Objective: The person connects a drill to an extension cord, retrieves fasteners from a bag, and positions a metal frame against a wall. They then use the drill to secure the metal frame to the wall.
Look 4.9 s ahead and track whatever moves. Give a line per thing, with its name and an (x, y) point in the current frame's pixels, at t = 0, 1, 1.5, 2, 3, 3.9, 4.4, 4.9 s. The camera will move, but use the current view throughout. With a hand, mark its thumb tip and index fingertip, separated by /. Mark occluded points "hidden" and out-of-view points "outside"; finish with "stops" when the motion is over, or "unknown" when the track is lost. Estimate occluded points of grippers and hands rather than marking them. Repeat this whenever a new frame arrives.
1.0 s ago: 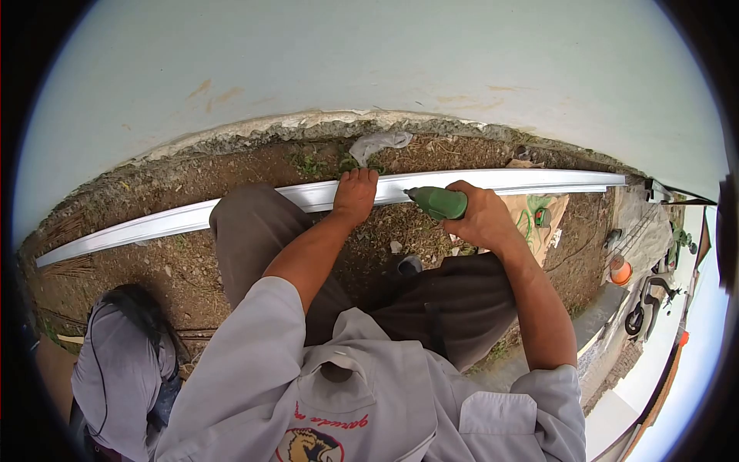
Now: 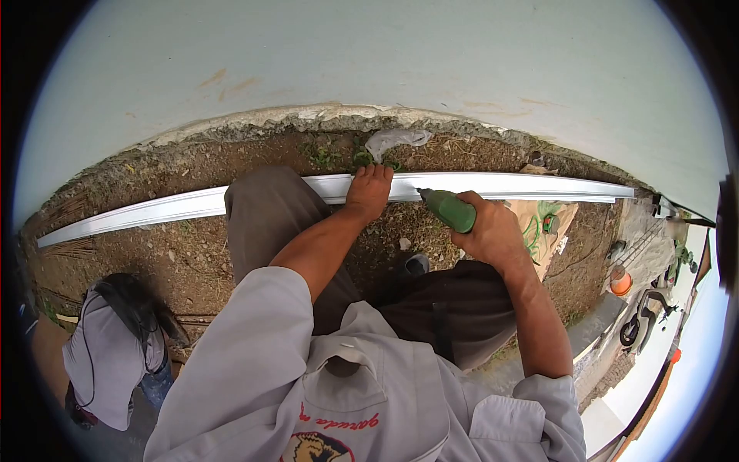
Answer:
green electric drill: (451, 210) (452, 205) (442, 201) (441, 198) (437, 205) (438, 213) stops

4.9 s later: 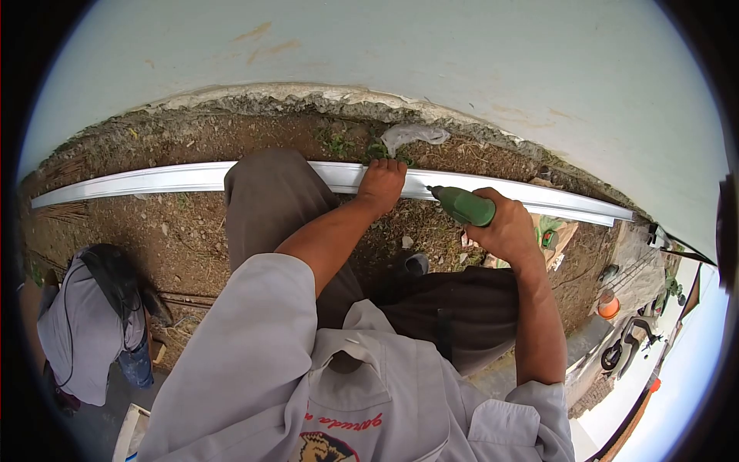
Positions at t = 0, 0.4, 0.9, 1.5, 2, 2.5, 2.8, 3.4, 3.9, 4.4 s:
green electric drill: (468, 207) (484, 218) (582, 271) (593, 310) (565, 307) (558, 291) (543, 288) (604, 322) stops
long silver metal channel: (345, 177) (344, 176) (346, 176) (389, 182) (401, 182) (397, 181) (409, 183) (420, 175) (444, 177) (491, 181)
left hand: (391, 181)/(394, 170) (391, 179)/(395, 170) (385, 197)/(392, 171) (372, 207)/(387, 159) (370, 205)/(384, 160) (367, 204)/(380, 160) (379, 207)/(393, 160) (379, 195)/(390, 162) (360, 202)/(397, 141) (230, 200)/(260, 114)
right hand: (472, 226)/(477, 197) (489, 233)/(494, 203) (562, 288)/(570, 263) (545, 298)/(538, 286) (522, 300)/(518, 286) (518, 288)/(513, 273) (509, 289)/(496, 281) (530, 242)/(551, 243) (555, 220)/(581, 187) (553, 208)/(569, 179)

